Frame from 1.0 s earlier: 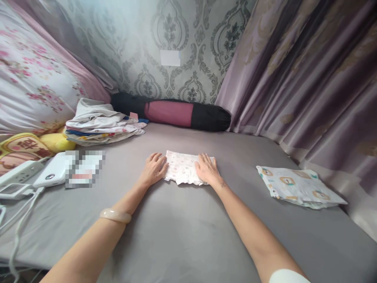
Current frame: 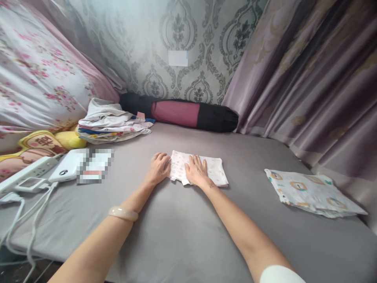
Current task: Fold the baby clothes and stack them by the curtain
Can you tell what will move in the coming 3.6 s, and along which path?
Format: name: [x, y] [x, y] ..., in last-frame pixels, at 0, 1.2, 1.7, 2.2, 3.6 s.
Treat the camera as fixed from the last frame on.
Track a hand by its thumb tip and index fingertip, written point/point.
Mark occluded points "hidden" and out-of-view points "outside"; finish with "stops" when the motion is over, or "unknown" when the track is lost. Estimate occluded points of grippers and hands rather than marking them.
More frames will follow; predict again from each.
left hand: [170, 162]/[172, 160] [163, 161]/[169, 158] [162, 161]/[168, 157] [171, 165]/[176, 160] [176, 169]/[178, 162]
right hand: [187, 164]/[190, 156] [177, 162]/[181, 154] [170, 161]/[173, 153] [178, 161]/[181, 153] [208, 165]/[212, 159]

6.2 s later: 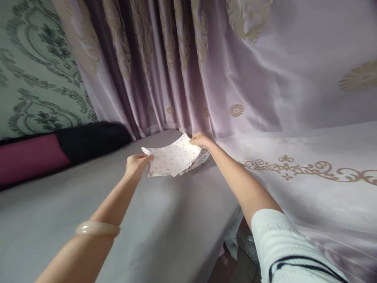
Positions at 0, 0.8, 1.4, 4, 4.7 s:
folded white baby garment with pink print: [171, 158] [189, 147] [186, 149] [100, 177] [100, 177]
right hand: [190, 143]/[190, 144] [201, 132]/[201, 132] [204, 138]/[202, 138] [109, 191]/[114, 183] [75, 214]/[83, 199]

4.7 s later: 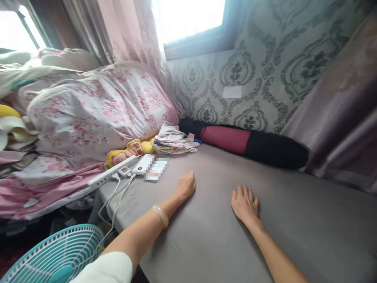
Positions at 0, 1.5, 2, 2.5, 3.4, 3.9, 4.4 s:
white long-sleeved baby shirt: [169, 133] [169, 133] [170, 130] [182, 135] [227, 165] [242, 179] [264, 189]

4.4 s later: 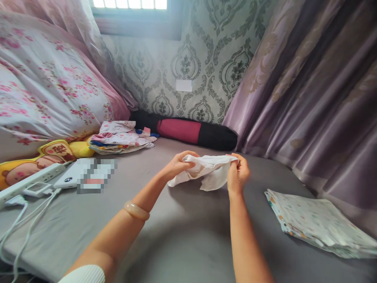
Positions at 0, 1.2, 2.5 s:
white long-sleeved baby shirt: [207, 169] [206, 186] [210, 177]
left hand: [197, 165]/[198, 158] [201, 162]/[200, 165] [200, 176]/[192, 179]
right hand: [235, 159]/[231, 155] [209, 176]/[206, 168] [218, 163]/[217, 160]

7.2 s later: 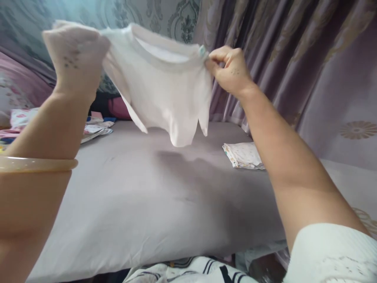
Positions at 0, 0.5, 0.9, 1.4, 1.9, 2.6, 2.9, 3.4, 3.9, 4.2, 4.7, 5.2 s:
white long-sleeved baby shirt: [165, 88] [160, 109] [161, 104] [148, 114] hidden [149, 166] [153, 166] [159, 164] [163, 155] stops

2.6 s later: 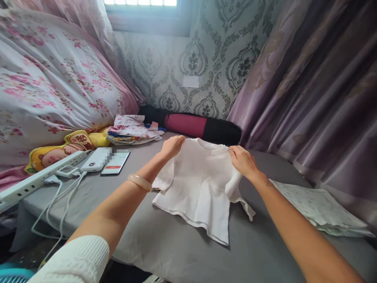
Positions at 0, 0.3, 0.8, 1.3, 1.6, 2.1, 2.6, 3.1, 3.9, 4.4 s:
white long-sleeved baby shirt: [198, 182] [199, 183] [199, 182] [201, 174] stops
left hand: [184, 140]/[186, 141] [184, 142]/[186, 143] [187, 144]/[187, 145] [188, 143]/[189, 145] [187, 146]/[188, 148] [186, 151]/[186, 150] [183, 157]/[179, 153] [174, 173]/[171, 164] [174, 173]/[174, 170] [178, 176]/[177, 171]
right hand: [231, 151]/[227, 150] [229, 152]/[226, 151] [225, 154]/[223, 154] [222, 150]/[221, 152] [219, 152]/[218, 154] [219, 156]/[218, 157] [229, 163]/[228, 167] [233, 186]/[232, 184] [256, 170]/[254, 170] unknown

